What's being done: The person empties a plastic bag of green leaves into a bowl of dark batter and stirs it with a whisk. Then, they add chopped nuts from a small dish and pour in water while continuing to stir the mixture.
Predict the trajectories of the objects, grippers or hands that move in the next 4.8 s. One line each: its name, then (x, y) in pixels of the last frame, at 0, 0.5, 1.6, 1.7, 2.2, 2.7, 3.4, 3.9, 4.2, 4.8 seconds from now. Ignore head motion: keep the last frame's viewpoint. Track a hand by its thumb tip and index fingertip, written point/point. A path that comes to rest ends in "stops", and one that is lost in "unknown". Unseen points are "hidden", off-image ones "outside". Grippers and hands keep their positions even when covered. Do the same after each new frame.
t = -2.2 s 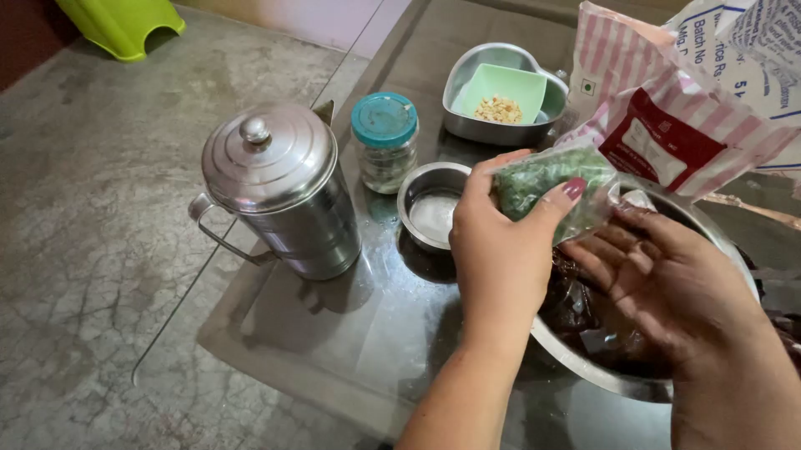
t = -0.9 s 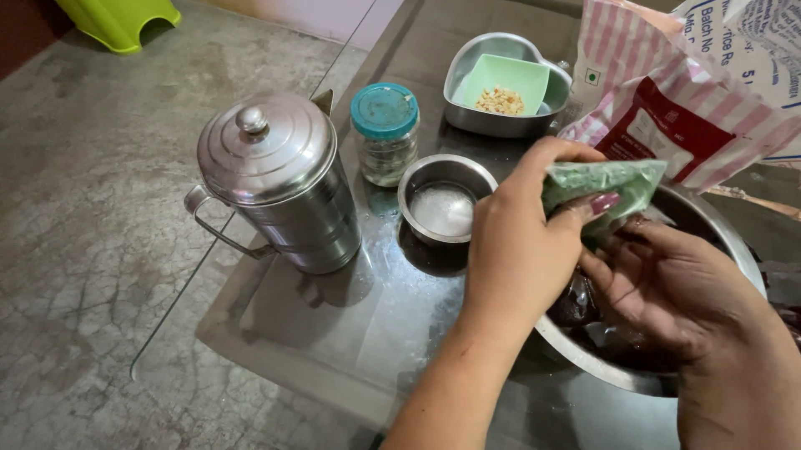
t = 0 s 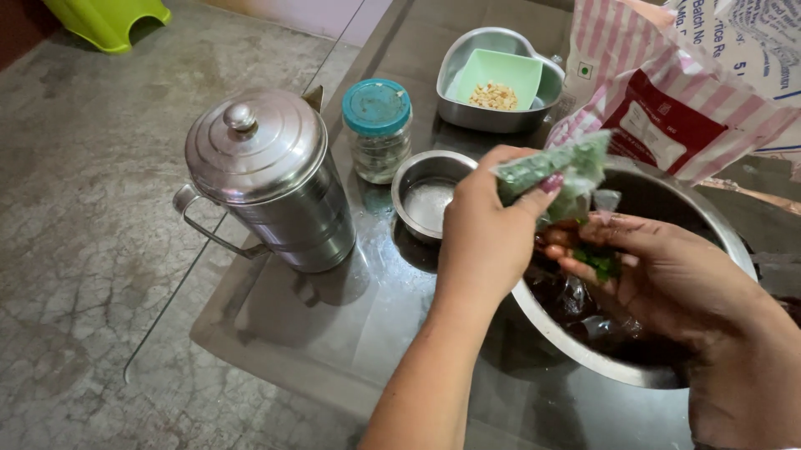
clear plastic bag of green leaves: (559, 175) (536, 178) (553, 173) (561, 172) (603, 172) (550, 180) (541, 206) (557, 208) (580, 212) (539, 195)
left hand: (551, 187)/(539, 161) (535, 167)/(530, 154) (562, 180)/(537, 154) (565, 191)/(544, 161) (604, 197)/(592, 157) (560, 184)/(550, 171) (554, 205)/(522, 185) (582, 209)/(549, 190) (604, 207)/(599, 194) (542, 188)/(543, 182)
right hand: (602, 221)/(570, 229) (613, 245)/(590, 242) (611, 217)/(579, 223) (619, 202)/(580, 216) (642, 197)/(589, 220) (629, 214)/(594, 229) (620, 208)/(607, 197) (611, 210)/(617, 197) (633, 200)/(633, 183) (646, 196)/(622, 213)

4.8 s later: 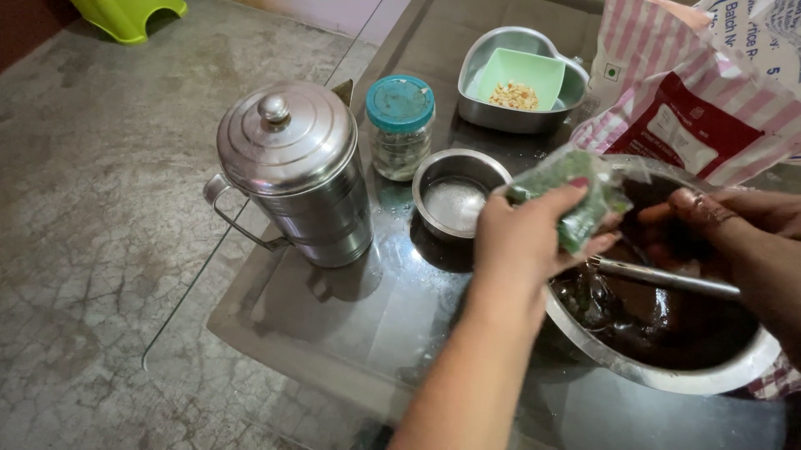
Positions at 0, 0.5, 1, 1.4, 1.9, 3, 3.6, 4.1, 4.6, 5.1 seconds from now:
clear plastic bag of green leaves: (571, 195) (576, 195) (565, 198) (565, 200) (548, 196) hidden hidden (416, 308) stops
steel whisk: (641, 273) (641, 273) (641, 273) (641, 273) (641, 273) (641, 273) (641, 273) (641, 273) (612, 247) (597, 253)
left hand: (576, 188)/(575, 182) (559, 166)/(579, 172) (585, 197)/(578, 185) (587, 203)/(541, 182) (555, 187)/(526, 179) (407, 215)/(399, 221) (415, 193)/(407, 209) (483, 187)/(466, 198) (569, 211)/(559, 191) (569, 219)/(559, 202)
right hand: (681, 198)/(653, 216) (638, 223)/(649, 191) (649, 207)/(642, 195) (646, 189)/(646, 186) (642, 217)/(643, 192) (464, 256)/(476, 238) (438, 300)/(443, 288) (569, 259)/(572, 244) (645, 297)/(614, 252) (670, 325)/(612, 250)

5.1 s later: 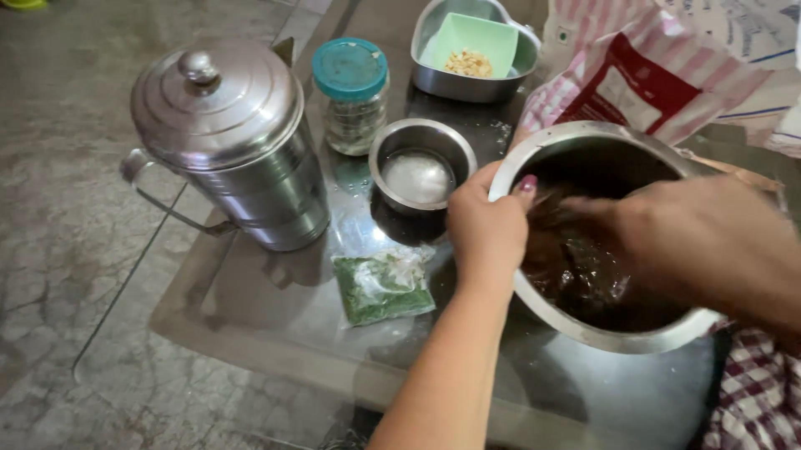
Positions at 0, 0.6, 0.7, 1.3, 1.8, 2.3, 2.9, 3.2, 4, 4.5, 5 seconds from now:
large steel bowl of dark batter: (613, 238) (608, 223) (619, 228) (612, 226) (608, 224) (620, 232) (611, 224) (618, 213) stops
steel whisk: (559, 212) (601, 281) (625, 215) (566, 197) (550, 201) (570, 265) (601, 288) (635, 168) (623, 228) (617, 258) (565, 279)
left hand: (532, 179)/(521, 163) (527, 177)/(513, 161) (542, 178)/(524, 161) (537, 175)/(518, 155) (536, 174)/(524, 157) (539, 171)/(525, 162) (550, 160)/(537, 149) (548, 157)/(535, 136) (545, 166)/(528, 149) (552, 159)/(534, 139) (554, 169)/(537, 149)
right hand: (629, 275)/(573, 208) (660, 287)/(597, 280) (662, 221)/(634, 207) (596, 253)/(564, 195) (600, 235)/(576, 177) (623, 246)/(578, 182) (642, 288)/(588, 290) (621, 227)/(592, 187) (632, 244)/(589, 185) (610, 312)/(594, 251) (622, 298)/(587, 261)

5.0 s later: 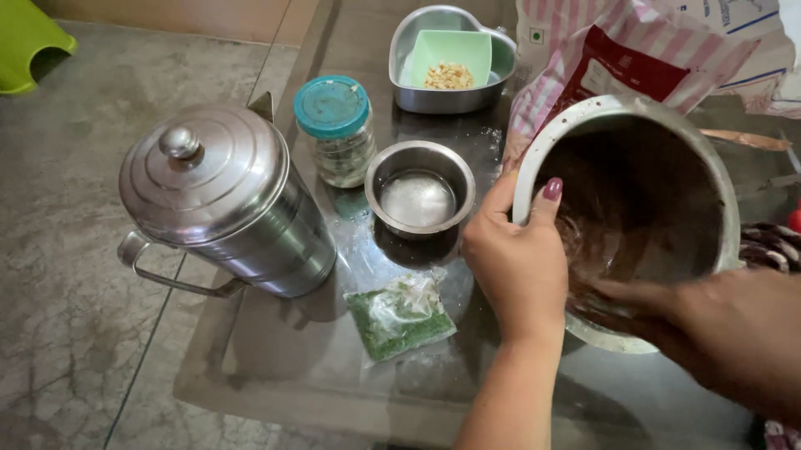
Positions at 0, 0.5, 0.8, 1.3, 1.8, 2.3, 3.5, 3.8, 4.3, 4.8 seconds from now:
large steel bowl of dark batter: (626, 222) (625, 221) (618, 218) (625, 218) (632, 223) (636, 223) (637, 227) (646, 225) (649, 221) (642, 228)
steel whisk: (586, 294) (581, 256) (633, 268) (587, 287) (580, 256) (584, 274) (586, 198) (616, 285) (629, 192) (708, 151)
left hand: (556, 187)/(536, 168) (551, 184)/(530, 171) (545, 183)/(517, 163) (551, 180)/(530, 165) (556, 181)/(536, 170) (551, 177)/(529, 163) (545, 183)/(532, 174) (559, 166)/(535, 165) (505, 159)/(516, 174) (531, 160)/(527, 182)
right hand: (650, 307)/(607, 270) (623, 293)/(582, 249) (690, 330)/(643, 295) (628, 302)/(589, 264) (631, 298)/(583, 263) (638, 300)/(595, 264) (649, 250)/(612, 197) (661, 299)/(628, 265) (695, 199)/(659, 187) (684, 180)/(663, 172)

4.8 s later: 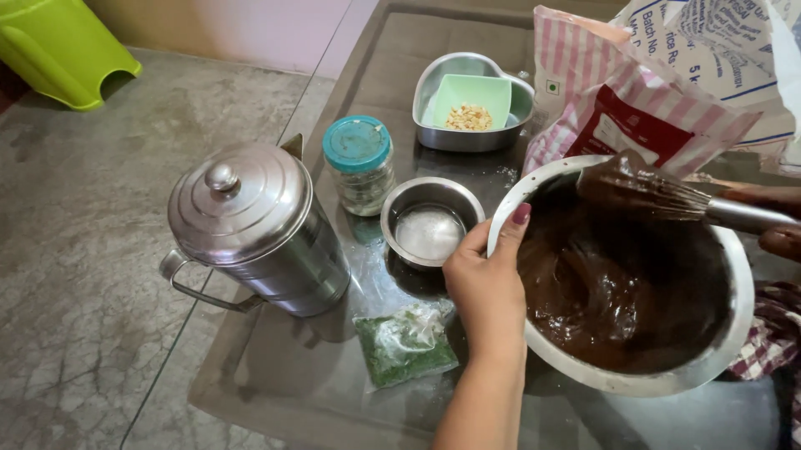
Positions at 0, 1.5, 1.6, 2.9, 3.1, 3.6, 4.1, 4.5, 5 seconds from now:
large steel bowl of dark batter: (622, 275) (614, 284) (615, 280) (616, 288) (617, 290) (618, 290) (620, 289) (610, 289) (610, 289)
steel whisk: (695, 204) (585, 239) (607, 281) (597, 214) (604, 285) (617, 294) (587, 272) (565, 267) (565, 267)
left hand: (521, 208)/(520, 226) (517, 229)/(510, 222) (513, 230)/(508, 224) (514, 239)/(502, 233) (509, 236)/(499, 230) (507, 236)/(498, 234) (504, 232)/(496, 229) (496, 203)/(463, 187) (453, 201)/(445, 182)
right hand: (672, 229)/(654, 220) (552, 245)/(539, 254) (585, 295)/(576, 299) (592, 224)/(583, 232) (591, 299)/(584, 303) (602, 302)/(591, 295) (576, 297)/(567, 297) (645, 199)/(673, 181) (468, 137)/(491, 115)

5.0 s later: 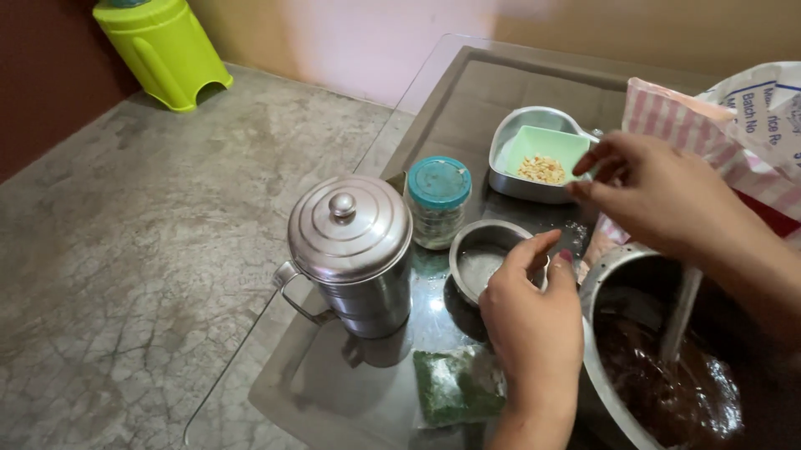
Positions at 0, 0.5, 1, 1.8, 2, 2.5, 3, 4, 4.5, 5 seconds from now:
small light green square dish: (546, 157) (541, 157) (534, 156) (596, 213) (607, 252) (645, 252) (639, 274) (613, 259) (603, 261) (581, 256)
handful of chopped nuts: hidden hidden hidden hidden hidden hidden (666, 281) (712, 340) (725, 358) (760, 327)
left hand: (561, 257)/(551, 236) (537, 254)/(533, 235) (533, 258)/(529, 240) (522, 218)/(527, 204) (575, 231)/(582, 206) (580, 236)/(607, 234) (579, 241)/(594, 234) (544, 236)/(578, 227) (532, 238)/(568, 230) (516, 240)/(545, 225)
right hand: (571, 192)/(594, 174) (561, 164)/(577, 164) (569, 174)/(587, 157) (658, 248)/(668, 231) (652, 297)/(671, 283) (625, 319)/(614, 265) (682, 292)/(693, 269) (743, 347)/(711, 334) (741, 357)/(712, 347) (774, 318)/(741, 322)

